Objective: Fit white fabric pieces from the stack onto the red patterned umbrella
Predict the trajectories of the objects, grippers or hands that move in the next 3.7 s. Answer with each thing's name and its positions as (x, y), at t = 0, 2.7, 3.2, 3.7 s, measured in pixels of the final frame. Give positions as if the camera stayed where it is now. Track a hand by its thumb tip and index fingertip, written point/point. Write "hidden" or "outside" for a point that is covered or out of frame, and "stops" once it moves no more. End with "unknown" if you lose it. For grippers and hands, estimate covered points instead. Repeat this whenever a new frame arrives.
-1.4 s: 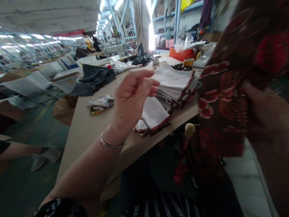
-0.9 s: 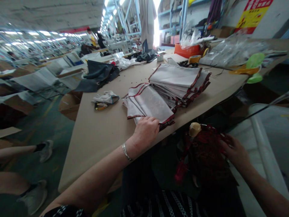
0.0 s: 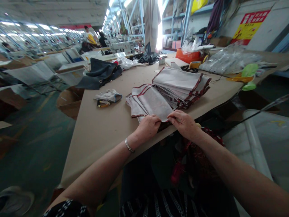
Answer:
red patterned fabric sleeve with white inside: (156, 104) (189, 131) (246, 107) hidden
left hand: (159, 122)/(163, 125) (169, 137)/(169, 139) (164, 117)/(165, 117) (159, 119)/(157, 123)
right hand: (170, 119)/(167, 120) (195, 141)/(191, 135) (258, 95)/(249, 91) unknown

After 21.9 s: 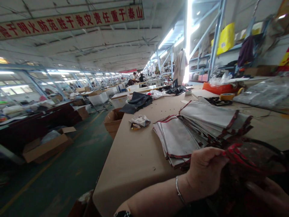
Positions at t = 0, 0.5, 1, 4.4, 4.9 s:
red patterned fabric sleeve with white inside: (246, 172) (257, 210) outside outside outside
red patterned fabric sleeve with white inside: (178, 137) (178, 137) (178, 137) (229, 176) outside
left hand: (227, 159)/(229, 165) (171, 143)/(173, 145) (172, 155)/(174, 157) (214, 180)/(215, 181) (181, 151)/(183, 150)

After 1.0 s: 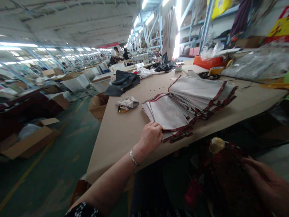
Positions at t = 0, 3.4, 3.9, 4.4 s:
red patterned fabric sleeve with white inside: (230, 181) (245, 166) (245, 166) hidden
red patterned fabric sleeve with white inside: (166, 112) (210, 142) (272, 136) (237, 186)
left hand: (161, 131)/(164, 133) (198, 147)/(198, 148) (169, 127)/(171, 125) (163, 126)/(165, 129)
right hand: (248, 170)/(242, 164) (221, 157)/(215, 145) outside/(283, 128) (242, 158)/(237, 154)

